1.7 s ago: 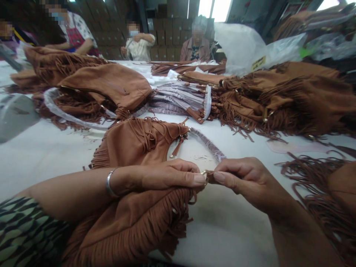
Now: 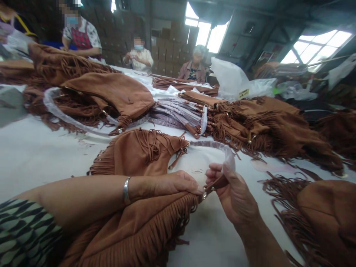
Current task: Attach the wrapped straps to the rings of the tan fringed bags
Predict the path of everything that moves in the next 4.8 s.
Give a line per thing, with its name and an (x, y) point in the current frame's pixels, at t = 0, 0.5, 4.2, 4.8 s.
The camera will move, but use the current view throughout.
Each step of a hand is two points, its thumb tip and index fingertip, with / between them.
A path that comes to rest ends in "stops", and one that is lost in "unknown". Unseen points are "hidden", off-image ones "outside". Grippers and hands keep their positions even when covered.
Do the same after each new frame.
tan fringed bag: (136, 204) (139, 205) (84, 69) (84, 69)
tan fringed bag: (323, 215) (323, 215) (218, 70) (127, 176)
left hand: (204, 192)/(202, 201) (199, 216)/(205, 201) (171, 95)/(160, 87) (162, 59)/(159, 75)
right hand: (225, 162)/(217, 168) (219, 162)/(216, 170) outside unknown

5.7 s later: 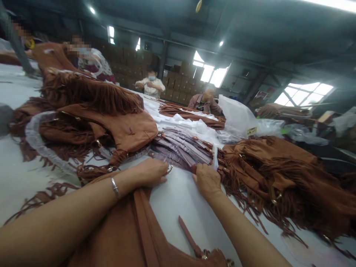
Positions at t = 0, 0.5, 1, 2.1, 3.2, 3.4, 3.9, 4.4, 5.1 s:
tan fringed bag: (131, 234) (121, 251) outside outside outside outside (111, 241) outside outside
plastic-wrapped strap: (181, 154) (189, 162) (187, 164) hidden outside outside outside outside (223, 262)
left hand: (164, 179)/(162, 174) (171, 173)/(170, 166) (192, 167)/(192, 167) (214, 226)/outside unknown
right hand: (194, 175)/(196, 172) (210, 196)/(216, 200) (203, 187)/(204, 193) unknown

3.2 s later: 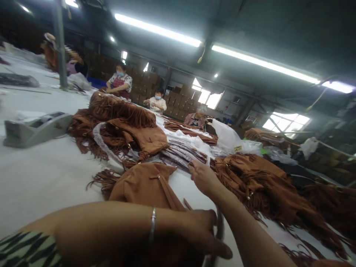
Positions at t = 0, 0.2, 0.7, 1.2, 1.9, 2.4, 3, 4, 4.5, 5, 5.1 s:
tan fringed bag: (146, 197) (146, 197) (145, 206) (154, 208) (155, 210) (152, 209) (151, 213) (148, 216) (146, 212) stops
plastic-wrapped strap: (218, 234) (217, 230) (216, 221) (214, 214) (211, 215) (211, 215) (213, 218) (190, 188) (183, 191) (198, 204) (194, 202)
left hand: (218, 252)/(212, 237) (186, 176)/(181, 177) (176, 173)/(173, 172) (189, 185)/(188, 178) (189, 186)/(192, 179) (186, 180)/(190, 176) (185, 184)/(188, 181) (182, 185)/(184, 183) (180, 184)/(180, 184) (179, 186)/(183, 182) (179, 187)/(183, 182)
right hand: (191, 168)/(189, 172) (196, 187)/(193, 190) (185, 197)/(185, 199) (204, 173)/(201, 178) (189, 186)/(191, 194) (192, 182)/(194, 192) (188, 188)/(190, 196) (185, 186)/(187, 194) (183, 189)/(183, 196) (187, 180)/(189, 187) (185, 181)/(188, 187)

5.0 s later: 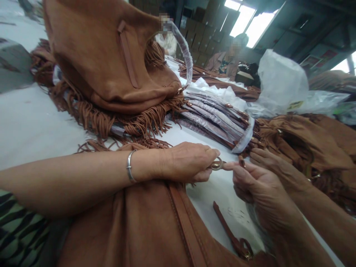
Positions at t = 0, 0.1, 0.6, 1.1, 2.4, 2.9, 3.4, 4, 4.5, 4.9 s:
tan fringed bag: (147, 226) (145, 227) (146, 229) (148, 233) (147, 231) (145, 232) (149, 230) (145, 233) stops
plastic-wrapped strap: (253, 215) (241, 206) (230, 169) (267, 241) (220, 180) (218, 179) (218, 176) (267, 242) (258, 238) (249, 230)
left hand: (209, 170)/(214, 162) (209, 171)/(215, 162) (209, 174)/(213, 166) (213, 176)/(211, 165) (210, 169)/(208, 163) (210, 171)/(207, 164) (207, 170)/(205, 164) (212, 182)/(207, 172) (202, 184)/(204, 180) (202, 192)/(204, 187)
right hand: (228, 165)/(226, 172) (223, 165)/(225, 172) (217, 168)/(220, 179) (228, 171)/(228, 182) (217, 183)/(216, 191) (215, 178)/(211, 185) (215, 174)/(213, 182) (220, 176)/(224, 189) (219, 181)/(224, 192) (221, 186)/(223, 195)

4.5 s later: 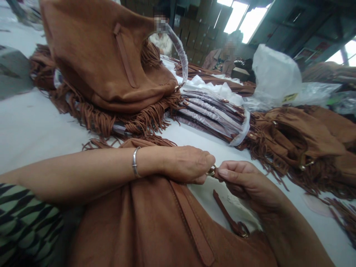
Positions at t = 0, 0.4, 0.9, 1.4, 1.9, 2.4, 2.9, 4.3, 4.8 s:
tan fringed bag: (150, 219) (150, 221) (149, 221) (153, 225) (150, 216) (149, 218) (148, 222) (162, 231) (162, 231)
plastic-wrapped strap: (253, 215) (245, 210) (258, 214) (222, 177) (266, 223) (219, 175) (243, 209) (293, 241) (293, 215)
left hand: (202, 174)/(203, 170) (203, 181)/(204, 177) (207, 173)/(205, 169) (207, 182)/(206, 175) (216, 177)/(210, 167) (206, 177)/(204, 174) (204, 184)/(204, 178) (291, 195)/(269, 186) outside
right hand: (218, 169)/(222, 179) (220, 173)/(222, 182) (219, 166)/(226, 180) (219, 170)/(223, 178) (222, 161)/(228, 173) (216, 169)/(222, 179) (218, 170)/(223, 180) (290, 231)/(280, 213) (305, 238)/(299, 238)

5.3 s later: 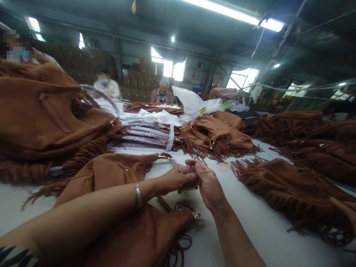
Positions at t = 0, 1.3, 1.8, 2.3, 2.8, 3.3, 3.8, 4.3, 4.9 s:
tan fringed bag: (120, 215) (110, 235) (89, 248) (61, 241) (61, 228) (64, 239) (60, 237) (70, 235) (72, 234)
plastic-wrapped strap: (179, 165) (183, 173) (182, 175) (177, 173) (175, 170) (173, 171) (150, 165) (154, 166) (155, 167)
left hand: (201, 174)/(196, 185) (178, 197)/(177, 194) (173, 214)/(173, 218) (120, 166)/(141, 182) (107, 155)/(130, 171) (113, 160)/(120, 171) (110, 174)/(130, 175) (120, 181)/(139, 185) (134, 182)/(143, 191)
right hand: (197, 162)/(188, 161) (197, 167)/(191, 170) (192, 167)/(189, 177) (188, 169)/(192, 188) (185, 168)/(185, 176) (184, 168)/(183, 175) (150, 166)/(149, 174) (152, 175)/(152, 186) (153, 177)/(153, 187)

